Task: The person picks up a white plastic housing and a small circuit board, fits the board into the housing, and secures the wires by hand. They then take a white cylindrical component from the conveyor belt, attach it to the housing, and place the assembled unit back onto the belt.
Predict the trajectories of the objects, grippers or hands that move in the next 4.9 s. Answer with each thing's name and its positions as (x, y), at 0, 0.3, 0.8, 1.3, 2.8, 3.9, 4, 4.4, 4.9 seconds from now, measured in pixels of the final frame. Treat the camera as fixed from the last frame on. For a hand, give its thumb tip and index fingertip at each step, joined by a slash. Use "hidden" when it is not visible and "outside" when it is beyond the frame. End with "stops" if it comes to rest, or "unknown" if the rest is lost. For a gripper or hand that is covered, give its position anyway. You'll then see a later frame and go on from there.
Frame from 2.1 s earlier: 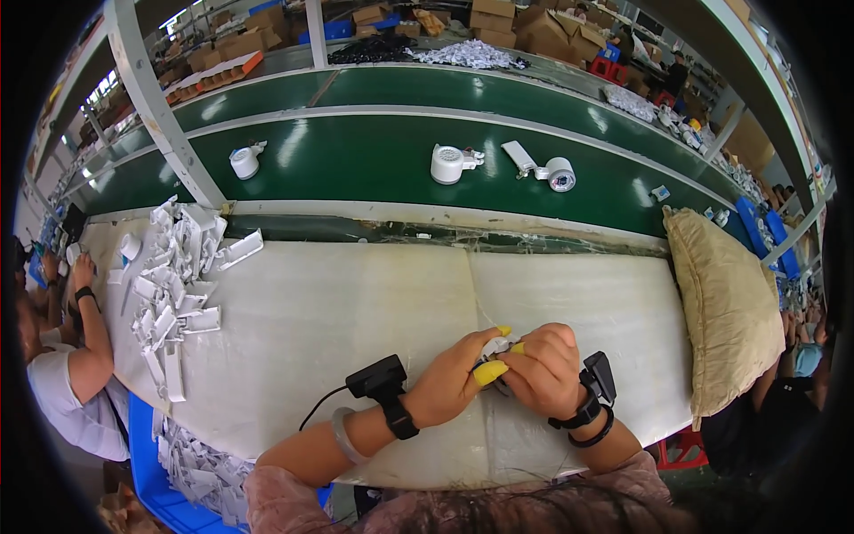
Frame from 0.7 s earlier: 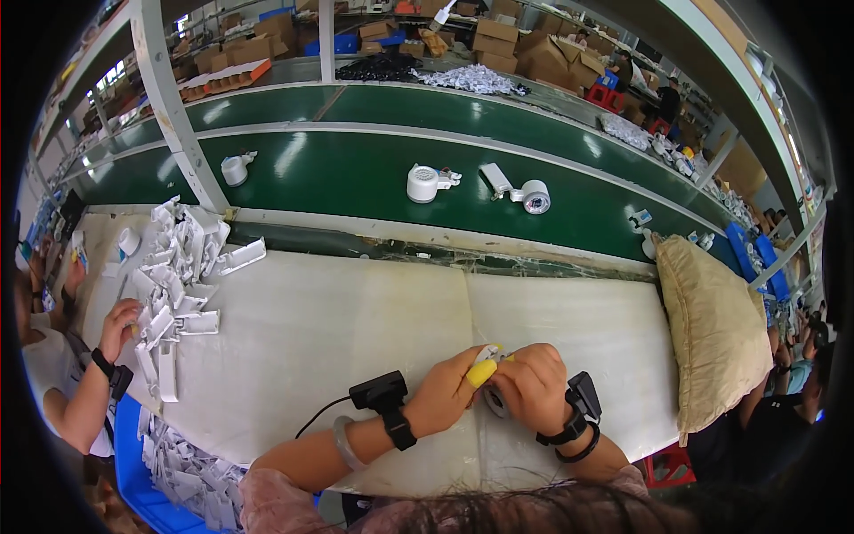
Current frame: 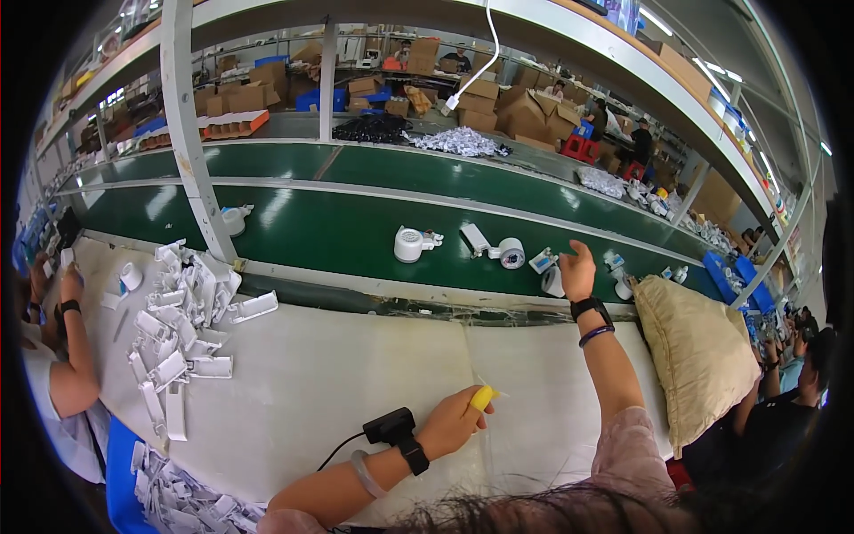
white mini fan with open battery housing: (502, 250) (498, 240) (488, 229) (479, 244) (526, 433) (518, 411) (521, 403) (511, 400) (509, 402)
left hand: (484, 400)/(492, 401) (482, 403)/(491, 408) (482, 406)/(489, 412) (483, 407)/(491, 406) (497, 424)/(501, 393) (498, 427)/(492, 408) (496, 421)/(495, 411) (480, 399)/(489, 398) (480, 416)/(493, 396)
right hand: (561, 255)/(568, 245) (483, 256)/(478, 250) (475, 253)/(470, 244) (475, 248)/(477, 247) (519, 419)/(511, 418) (521, 429)/(522, 420) (522, 419)/(523, 411) (510, 412)/(518, 407) (505, 417)/(512, 409)

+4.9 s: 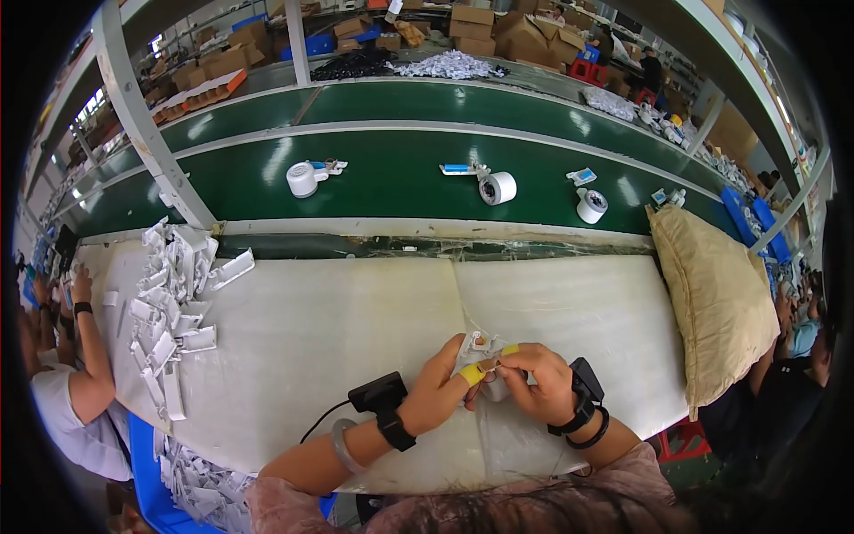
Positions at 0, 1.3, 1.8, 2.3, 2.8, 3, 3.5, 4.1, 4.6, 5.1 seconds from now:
white mini fan with open battery housing: (486, 367) (490, 364) (488, 367) (489, 367) (494, 364) (477, 356) (466, 317) (418, 167) stops
white mini fan with open battery housing: (590, 200) (590, 200) (590, 200) (590, 200) (590, 200) (590, 200) (590, 200) (514, 178) (513, 203) (505, 335)
left hand: (471, 368)/(486, 344) (481, 373)/(494, 353) (487, 383)/(492, 346) (488, 382)/(489, 346) (471, 360)/(488, 343) (448, 337)/(455, 313) (461, 326)/(442, 299) (482, 347)/(476, 321) (479, 350)/(475, 320) (471, 351)/(467, 317)
right hand: (500, 369)/(506, 361) (503, 369)/(502, 364) (501, 370)/(504, 364) (496, 375)/(501, 367) (490, 380)/(501, 357) (490, 377)/(498, 327) (515, 305)/(508, 284) (514, 194)/(529, 165) (513, 212)/(525, 190) (540, 327)/(540, 305)

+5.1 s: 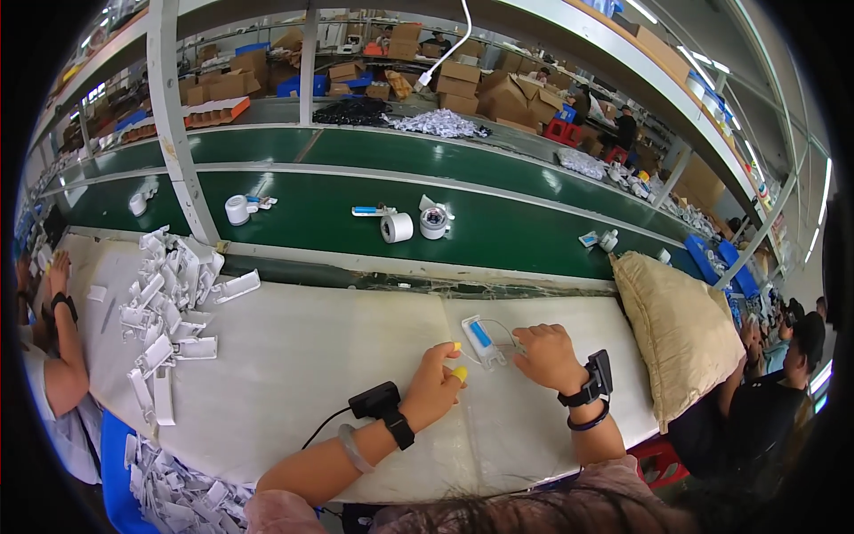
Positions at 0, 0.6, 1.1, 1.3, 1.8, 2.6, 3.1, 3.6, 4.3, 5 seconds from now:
white mini fan with open battery housing: (499, 344) (535, 358) (536, 355) (531, 349) (520, 355) (502, 338) (489, 339) stops
left hand: (458, 377)/(454, 348) (467, 394)/(471, 361) (481, 401)/(480, 367) (468, 381)/(471, 362) (483, 403)/(476, 373) (459, 379)/(466, 366) (454, 385)/(468, 355) (459, 393)/(481, 364) (462, 394)/(485, 369) (466, 390)/(484, 367)
right hand: (517, 358)/(517, 338) (514, 380)/(509, 374) (508, 371)/(501, 372) (509, 384)/(500, 383) (504, 392)/(504, 385) (491, 378)/(494, 372) (492, 384)/(492, 381) stops

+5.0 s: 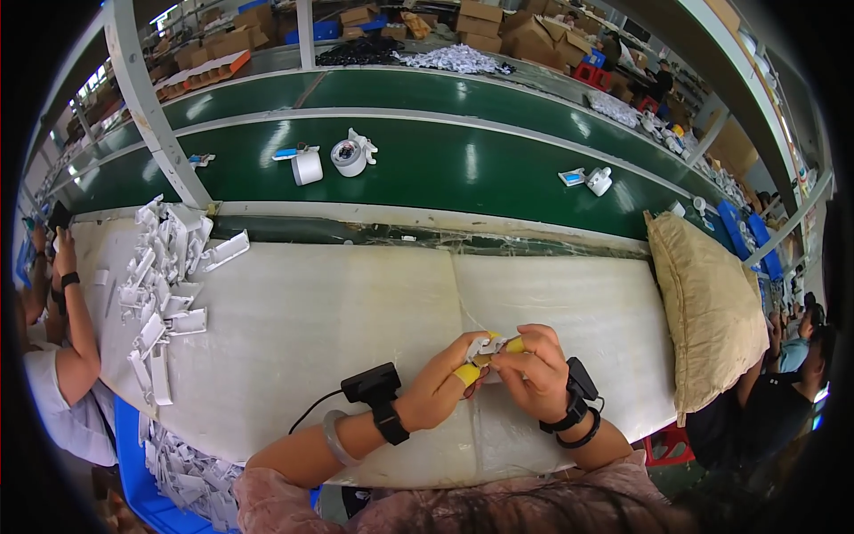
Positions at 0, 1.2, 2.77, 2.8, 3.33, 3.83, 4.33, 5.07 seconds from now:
white mini fan with open battery housing: (484, 359) (487, 355) (482, 248) (480, 248) (491, 351) (474, 345) (478, 338) (499, 317)
left hand: (470, 368)/(494, 341) (478, 364)/(490, 345) (460, 321)/(466, 309) (462, 323)/(467, 310) (456, 326)/(460, 307) (435, 319)/(439, 311) (442, 325)/(446, 315) (445, 330)/(449, 315)
right hand: (499, 363)/(500, 361) (494, 367)/(496, 360) (495, 261)/(496, 245) (493, 263)/(495, 247) (501, 365)/(486, 332) (483, 370)/(471, 337) (485, 366)/(484, 321) (506, 334)/(518, 292)

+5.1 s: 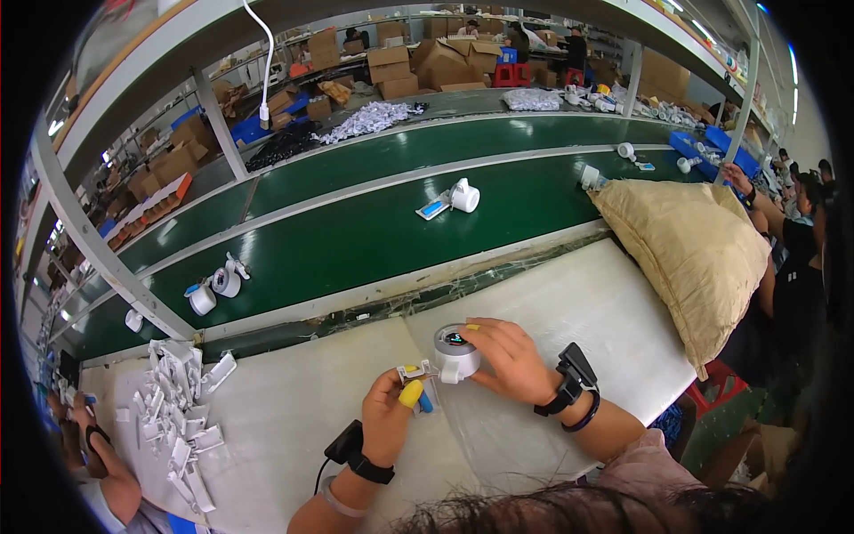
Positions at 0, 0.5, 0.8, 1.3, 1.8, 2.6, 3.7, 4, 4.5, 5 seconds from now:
white mini fan with open battery housing: (444, 364) (442, 361) (442, 359) (427, 374) (380, 317) (286, 279) stops
white mini fan with open battery housing: (458, 199) (458, 199) (458, 199) (458, 199) (458, 199) (420, 207) (429, 426) (418, 434) (433, 415) (407, 413)
left hand: (415, 386)/(416, 371) (418, 387)/(420, 372) (418, 385)/(418, 371) (415, 377)/(410, 356) (430, 367)/(419, 346) (445, 384)/(448, 363) (456, 404)/(444, 366) (444, 404)/(432, 381) (457, 397)/(447, 372) (445, 395)/(447, 376)
right hand: (474, 370)/(464, 332) (474, 364)/(465, 328) (474, 366)/(466, 327) (472, 368)/(467, 327) (426, 299)/(430, 270) (440, 199)/(439, 196) (481, 391)/(468, 393) (483, 413)/(469, 411) (498, 368)/(493, 367) (479, 388)/(474, 387)

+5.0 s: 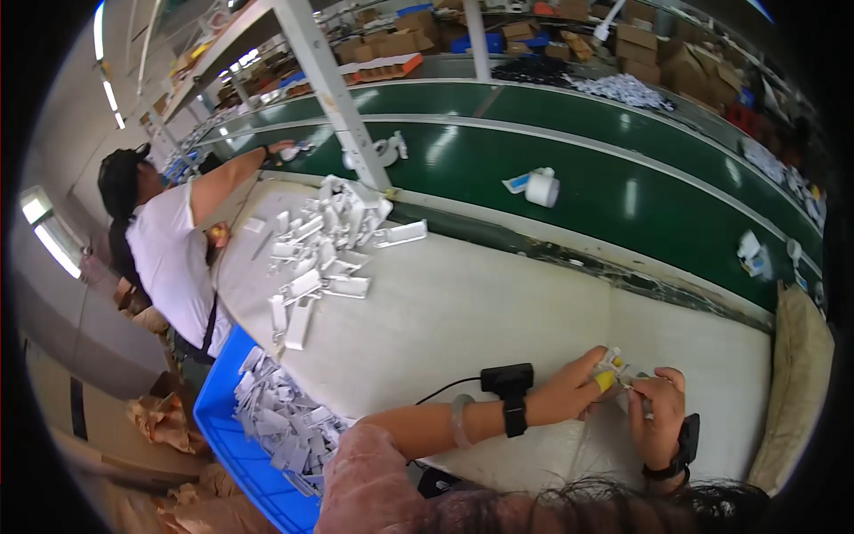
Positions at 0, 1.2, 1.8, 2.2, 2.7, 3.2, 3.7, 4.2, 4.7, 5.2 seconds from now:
white mini fan with open battery housing: (622, 375) (618, 390) (618, 389) (618, 388) (614, 392) (614, 380) (629, 363) (632, 228) (609, 209) (609, 209)
white mini fan with open battery housing: (753, 254) (753, 254) (753, 254) (753, 254) (753, 254) (753, 254) (753, 254) (753, 254) (717, 227) (720, 226)
left hand: (603, 380)/(613, 365) (601, 408)/(616, 381) (606, 408)/(619, 383) (606, 404)/(618, 380) (600, 396)/(613, 384) (595, 356)/(607, 352) (601, 356)/(610, 347) (608, 377)/(617, 362) (597, 385)/(605, 373) (593, 387)/(602, 377)
right hand: (636, 391)/(638, 388) (618, 402)/(623, 397) (619, 403)/(624, 398) (619, 402)/(625, 398) (615, 406)/(620, 401) (611, 394)/(637, 353) (620, 381)/(639, 342) (641, 229)/(650, 227) (689, 255)/(696, 243) (689, 244)/(689, 243)

